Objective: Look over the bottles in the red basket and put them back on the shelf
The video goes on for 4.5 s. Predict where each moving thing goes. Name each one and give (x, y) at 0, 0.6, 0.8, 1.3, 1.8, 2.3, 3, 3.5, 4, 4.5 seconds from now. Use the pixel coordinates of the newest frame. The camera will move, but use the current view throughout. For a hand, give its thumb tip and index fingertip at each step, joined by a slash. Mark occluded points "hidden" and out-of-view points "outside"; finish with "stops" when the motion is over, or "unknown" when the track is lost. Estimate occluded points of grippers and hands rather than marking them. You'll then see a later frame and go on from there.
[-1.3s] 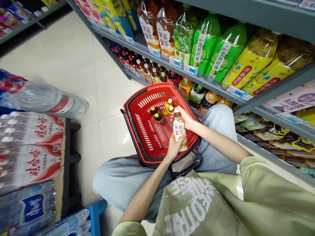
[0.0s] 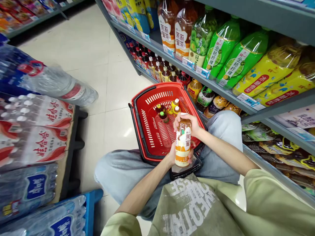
jasmine honey tea bottle with white and orange label: (183, 142) (184, 135) (188, 129) (188, 129) (188, 126) (188, 123) stops
left hand: (182, 136)/(193, 146) (180, 130)/(189, 134) (181, 129)/(191, 129) (179, 132)/(187, 131) (178, 132)/(183, 130) (177, 131)/(180, 129) (190, 140)/(191, 141) (194, 145)/(196, 150) (196, 142)/(195, 145) (195, 142)/(190, 137)
right hand: (179, 115)/(180, 119) (181, 111)/(183, 114) (186, 106)/(188, 109) (188, 106)/(191, 107) (190, 103)/(193, 105) (193, 100)/(196, 104) (191, 102)/(193, 102) (188, 103)/(188, 105) (190, 102)/(192, 104) (192, 103)/(195, 105)

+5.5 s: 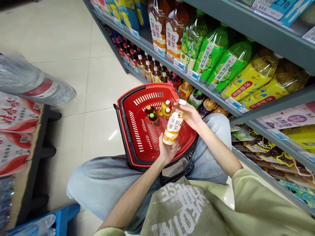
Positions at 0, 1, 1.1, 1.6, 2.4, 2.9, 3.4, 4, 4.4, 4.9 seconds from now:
jasmine honey tea bottle with white and orange label: (174, 125) (170, 131) (172, 130) hidden hidden hidden hidden hidden hidden hidden
left hand: (164, 133)/(176, 140) (165, 131)/(171, 133) (168, 129)/(175, 131) (187, 138)/(188, 138) (183, 138)/(185, 138) (183, 137)/(185, 138) (183, 138)/(185, 138) (184, 140)/(186, 140) (185, 140)/(188, 139) (187, 144)/(189, 140)
right hand: (178, 107)/(177, 102) (180, 113)/(181, 115) (183, 116)/(184, 116) unknown

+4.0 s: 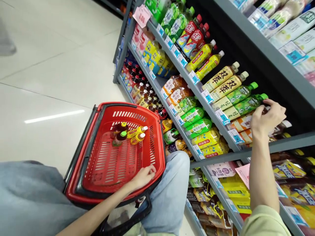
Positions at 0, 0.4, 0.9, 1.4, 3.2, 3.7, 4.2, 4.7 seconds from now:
jasmine honey tea bottle with white and orange label: (245, 123) (235, 122) (235, 122) (235, 122) hidden hidden hidden hidden
green tea bottle with green cap: (120, 138) (120, 138) (120, 138) (117, 147) (157, 153) (150, 148) (150, 150) (147, 148)
left hand: (154, 174)/(156, 174) (154, 175)/(157, 175) (154, 180)/(157, 176) (158, 181)/(160, 179) (159, 169)/(155, 161) (150, 142)/(154, 152) unknown
right hand: (263, 108)/(262, 100) (201, 110)/(198, 107) (131, 135)/(130, 128) (122, 158)/(119, 150) (160, 134)/(160, 135) (157, 122)/(151, 130) (155, 127)/(151, 131) (150, 132)/(152, 132)

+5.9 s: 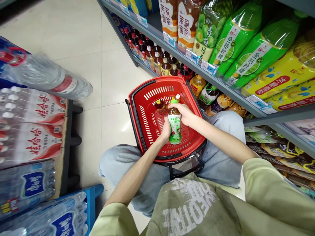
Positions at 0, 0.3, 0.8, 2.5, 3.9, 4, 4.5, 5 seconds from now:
green tea bottle with green cap: (175, 123) (175, 123) (175, 127) (174, 135) (174, 134) (174, 133) (173, 135) (174, 139)
right hand: (167, 107)/(171, 106) (168, 106)/(171, 106) (161, 110)/(165, 110) (159, 104)/(169, 110) (158, 109)/(164, 111) (158, 109)/(164, 112) (160, 112)/(161, 116) (155, 112)/(160, 114)

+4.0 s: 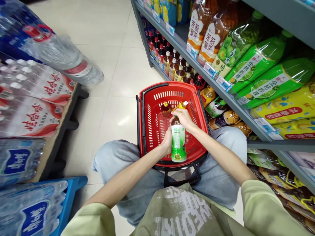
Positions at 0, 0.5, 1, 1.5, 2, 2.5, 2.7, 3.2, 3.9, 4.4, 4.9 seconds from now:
green tea bottle with green cap: (178, 139) (177, 141) (178, 144) (178, 147) (181, 145) (180, 145) (179, 144) (178, 145) (181, 147) (180, 142) (180, 141)
right hand: (169, 111)/(174, 115) (169, 115)/(170, 119) (168, 115)/(171, 117) (167, 115)/(171, 117) (168, 112)/(172, 114) (173, 112)/(175, 115) (172, 112)/(174, 115) (170, 112)/(173, 115) (172, 114)/(177, 119) (167, 110)/(172, 116) (169, 120)/(170, 120)

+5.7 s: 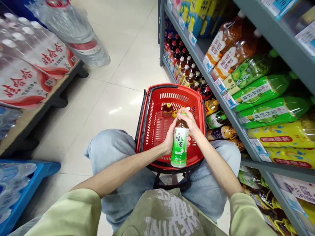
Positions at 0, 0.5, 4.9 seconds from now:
right hand: (177, 115)/(179, 114) (174, 120)/(173, 123) outside

